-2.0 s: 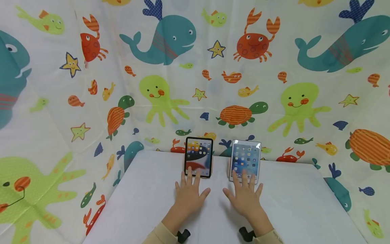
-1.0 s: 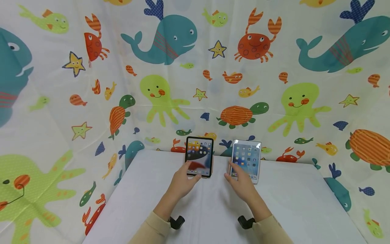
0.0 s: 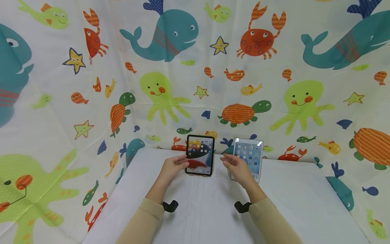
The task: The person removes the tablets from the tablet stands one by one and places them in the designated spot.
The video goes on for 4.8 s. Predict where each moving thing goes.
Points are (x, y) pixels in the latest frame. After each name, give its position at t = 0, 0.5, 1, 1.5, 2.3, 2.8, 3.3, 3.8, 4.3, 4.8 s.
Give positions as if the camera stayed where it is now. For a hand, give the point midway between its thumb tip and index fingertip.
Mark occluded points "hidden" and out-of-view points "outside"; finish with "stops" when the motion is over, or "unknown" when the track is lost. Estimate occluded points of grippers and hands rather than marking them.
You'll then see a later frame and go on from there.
left hand: (184, 160) (179, 156) (179, 147) (182, 143) (184, 140) (185, 140) stops
right hand: (220, 158) (217, 154) (213, 149) (213, 147) (211, 143) stops

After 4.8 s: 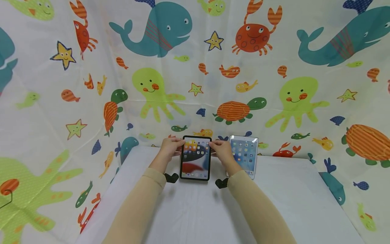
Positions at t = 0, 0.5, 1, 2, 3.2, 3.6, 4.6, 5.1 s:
black-framed tablet: (196, 157) (195, 161) (194, 166) (190, 180) (188, 197) (186, 202) (185, 206) (184, 206)
left hand: (181, 141) (181, 144) (179, 148) (177, 162) (174, 178) (173, 183) (172, 186) (171, 187)
right hand: (205, 143) (204, 146) (204, 151) (201, 165) (199, 180) (198, 185) (197, 190) (197, 190)

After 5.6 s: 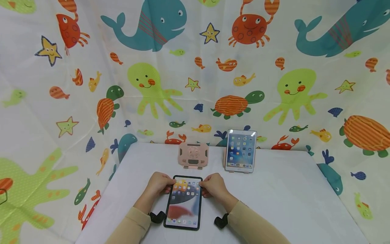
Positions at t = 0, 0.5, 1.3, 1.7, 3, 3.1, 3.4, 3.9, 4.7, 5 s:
left hand: (171, 184) (170, 184) (170, 185) (169, 185) (170, 183) (170, 182) (171, 180) (176, 176) (188, 168) (193, 165)
right hand: (196, 186) (197, 187) (197, 187) (196, 187) (196, 186) (196, 186) (196, 185) (204, 180) (231, 172) (242, 169)

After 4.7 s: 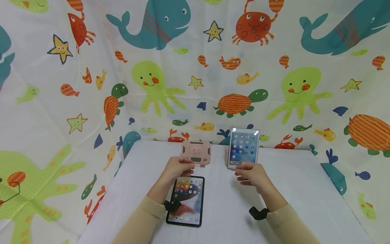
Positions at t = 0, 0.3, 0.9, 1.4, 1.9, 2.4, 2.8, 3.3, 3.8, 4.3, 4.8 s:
left hand: (191, 165) (195, 162) (205, 153) (211, 146) (216, 142) (221, 140) (224, 138) (227, 137) stops
right hand: (233, 170) (244, 167) (258, 161) (265, 153) (265, 147) (263, 144) (260, 142) (256, 138) stops

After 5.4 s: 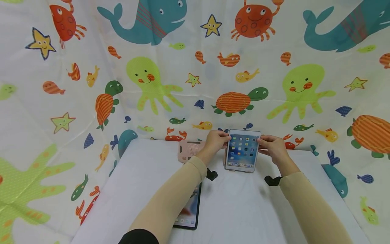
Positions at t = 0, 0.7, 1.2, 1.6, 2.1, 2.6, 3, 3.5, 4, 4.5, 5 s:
white-framed tablet: (243, 150) (243, 154) (243, 160) (244, 166) (245, 173) (245, 183) (244, 188) (243, 195) (241, 201) (243, 204) (242, 206)
left hand: (227, 137) (228, 139) (228, 143) (228, 148) (230, 155) (227, 165) (226, 170) (225, 177) (225, 182) (225, 185) (224, 187)
right hand: (254, 138) (254, 141) (254, 146) (254, 150) (255, 158) (254, 167) (253, 172) (252, 179) (251, 184) (251, 188) (251, 190)

